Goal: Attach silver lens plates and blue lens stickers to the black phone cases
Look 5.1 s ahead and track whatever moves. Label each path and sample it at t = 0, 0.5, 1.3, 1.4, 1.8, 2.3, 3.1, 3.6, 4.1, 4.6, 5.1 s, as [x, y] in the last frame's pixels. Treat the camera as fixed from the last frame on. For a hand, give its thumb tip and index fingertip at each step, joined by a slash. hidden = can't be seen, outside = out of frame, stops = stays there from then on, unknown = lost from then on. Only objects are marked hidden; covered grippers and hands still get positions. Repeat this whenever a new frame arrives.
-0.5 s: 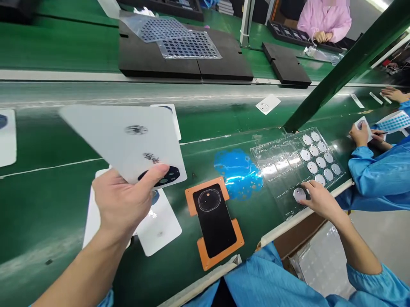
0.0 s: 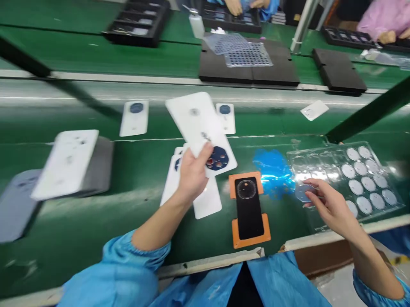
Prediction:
white phone back cover: [202, 132] [202, 128] [234, 157] [239, 159] [243, 158] [243, 166] [220, 154] [254, 210] [253, 211] [253, 211] [272, 198]
round silver lens plate: [305, 192] [242, 190] [241, 191] [241, 191] [241, 191] [241, 191] [241, 191] hidden hidden hidden hidden
round blue film: [217, 159] [213, 155] [243, 157] [246, 151] hidden hidden [277, 176] hidden hidden hidden hidden
left hand: [212, 142]/[212, 138] [209, 144]/[216, 145] [235, 161]/[243, 165] [236, 166]/[245, 163] [237, 170]/[245, 153] [240, 174]/[245, 153] [213, 160]/[223, 172] [241, 211]/[249, 200] [238, 210]/[243, 196] [236, 211]/[243, 198] [240, 201]/[245, 177]
right hand: [309, 194]/[304, 185] [254, 200]/[238, 196] [245, 162]/[246, 162] [245, 159]/[246, 160] [246, 159]/[243, 161] [247, 158]/[243, 159] [285, 168]/[288, 172] [264, 202]/[248, 196] [262, 201]/[247, 193] [263, 208]/[248, 194] [271, 198]/[261, 193]

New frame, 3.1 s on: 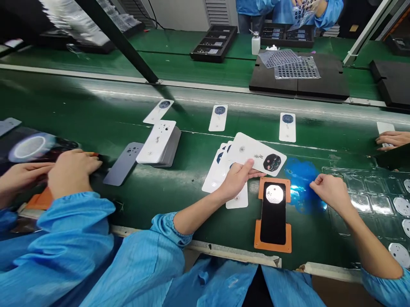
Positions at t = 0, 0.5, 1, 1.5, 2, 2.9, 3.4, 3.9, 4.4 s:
white phone back cover: [256, 155] [278, 216] [275, 216] [274, 215] [297, 211] [323, 200] [333, 200] [303, 120] [303, 120]
white phone back cover: [288, 127] [288, 127] [288, 127] [288, 127] [288, 127] [288, 127] [288, 127] [288, 127] [322, 127]
round blue film: [288, 119] [288, 119] [288, 119] [288, 119] [288, 119] [288, 119] [288, 119] [311, 118] [323, 118]
left hand: [255, 159]/[259, 172] [267, 213]/[277, 205] [263, 211]/[270, 199] [262, 212]/[270, 201] [269, 203]/[277, 182] [298, 199]/[300, 201] [301, 201]/[302, 198] [268, 138]/[264, 131] [279, 154]/[277, 161]
right hand: [317, 182]/[320, 188] [291, 211]/[278, 200] [288, 210]/[275, 197] [288, 217]/[275, 199] [299, 209]/[290, 201] [314, 199]/[313, 194] [312, 202]/[314, 197] [280, 132]/[284, 133] [315, 137]/[336, 128]

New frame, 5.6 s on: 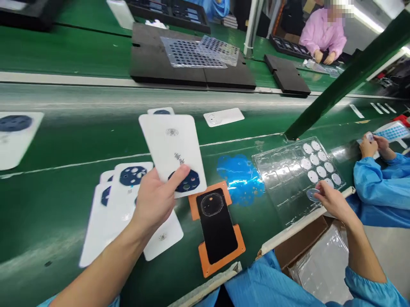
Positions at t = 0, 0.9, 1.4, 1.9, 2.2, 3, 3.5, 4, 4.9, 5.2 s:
white phone back cover: hidden [83, 157] [168, 183] [180, 185] [164, 166] [212, 225] [213, 227] [212, 226] [246, 198] [243, 198]
round silver lens plate: [313, 195] [193, 212] [189, 214] [189, 214] [189, 214] hidden hidden hidden hidden hidden
round blue film: hidden [161, 173] [187, 169] [205, 166] [213, 164] hidden hidden hidden hidden hidden
right hand: [314, 193]/[315, 190] [219, 210]/[203, 210] [208, 171]/[206, 172] [210, 170]/[210, 172] [228, 166]/[228, 168] [232, 212]/[215, 212] [232, 213]/[213, 212] [235, 219]/[215, 210] [245, 192]/[241, 194] [244, 187]/[243, 189]

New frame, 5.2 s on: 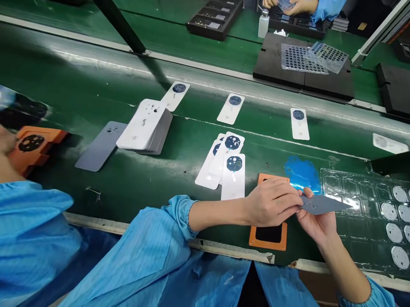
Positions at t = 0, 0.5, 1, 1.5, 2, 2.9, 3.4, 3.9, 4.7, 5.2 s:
white phone back cover: [324, 205] [319, 142] [312, 123] stops
white phone back cover: [299, 124] [299, 124] [306, 123] [310, 139] [284, 150] [268, 128] [265, 124] [275, 152] [266, 139] [282, 215]
round silver lens plate: [389, 212] [389, 212] [389, 212] [389, 212] [394, 211] [280, 193] [271, 192] [273, 193] [273, 193] hidden
round blue film: [298, 114] [298, 114] [305, 114] [295, 133] [281, 164] [263, 153] [262, 153] [290, 157] [300, 164] hidden
left hand: [300, 205]/[303, 206] [288, 162]/[283, 164] [285, 165]/[274, 172] [284, 164]/[290, 146] [286, 161]/[279, 158] [271, 139]/[270, 137] [270, 136]/[269, 141] [281, 159]/[286, 161] [266, 140]/[274, 145] [267, 204]/[286, 198]
right hand: [315, 194]/[310, 195] [298, 153]/[303, 147] [296, 135]/[316, 123] [325, 150]/[321, 152] [391, 214]/[392, 211] [283, 189]/[290, 196] [272, 189]/[287, 190] [288, 163]/[288, 160] [306, 167]/[303, 169] [309, 203]/[301, 192]

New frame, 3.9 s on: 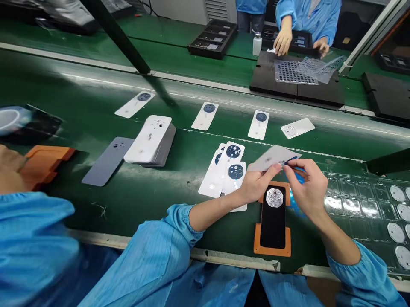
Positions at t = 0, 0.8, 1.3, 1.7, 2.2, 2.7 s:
white phone back cover: [274, 159] [267, 147] [289, 217] [284, 218] [279, 219] [291, 211]
round blue film: [288, 162] [300, 168] hidden hidden hidden hidden
left hand: [281, 164]/[285, 166] [266, 147]/[273, 152] [270, 208]/[287, 201] [264, 210]/[275, 203] [260, 217]/[271, 202] [272, 203]/[274, 180]
right hand: [287, 168]/[287, 166] [304, 171]/[303, 173] [310, 205]/[301, 195] [291, 213]/[283, 205] [285, 217]/[277, 200] [291, 203]/[282, 192]

